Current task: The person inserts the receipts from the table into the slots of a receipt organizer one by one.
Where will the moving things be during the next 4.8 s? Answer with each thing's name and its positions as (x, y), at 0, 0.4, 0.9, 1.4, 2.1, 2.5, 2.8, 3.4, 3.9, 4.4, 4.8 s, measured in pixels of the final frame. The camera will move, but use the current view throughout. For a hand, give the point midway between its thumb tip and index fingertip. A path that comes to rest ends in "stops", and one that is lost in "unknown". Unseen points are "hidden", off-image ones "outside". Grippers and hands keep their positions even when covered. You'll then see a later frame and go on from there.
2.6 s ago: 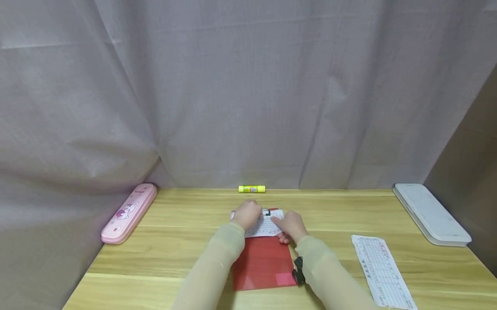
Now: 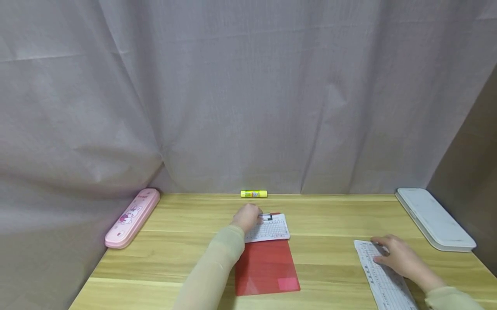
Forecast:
white printed paper receipt: (384, 277) (383, 277) (379, 275) (358, 264) (332, 242) (317, 238) (302, 234) (280, 238) (266, 237) stops
right hand: (379, 247) (378, 247) (378, 246) (379, 244) (363, 240) (347, 235) (332, 232) (308, 235) (296, 234) (292, 233) (289, 232)

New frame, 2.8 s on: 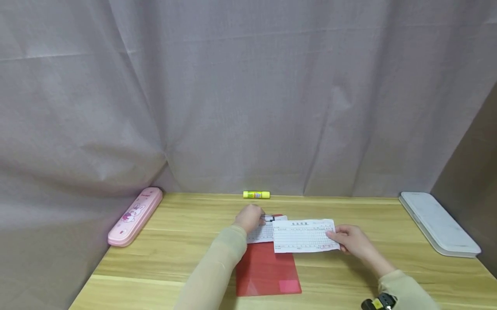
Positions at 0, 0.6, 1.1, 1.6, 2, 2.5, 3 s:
white printed paper receipt: (305, 236) (282, 239) (269, 238) (266, 237) (266, 235) (266, 231) (266, 228)
right hand: (334, 235) (311, 237) (298, 235) (295, 235) (291, 234) stops

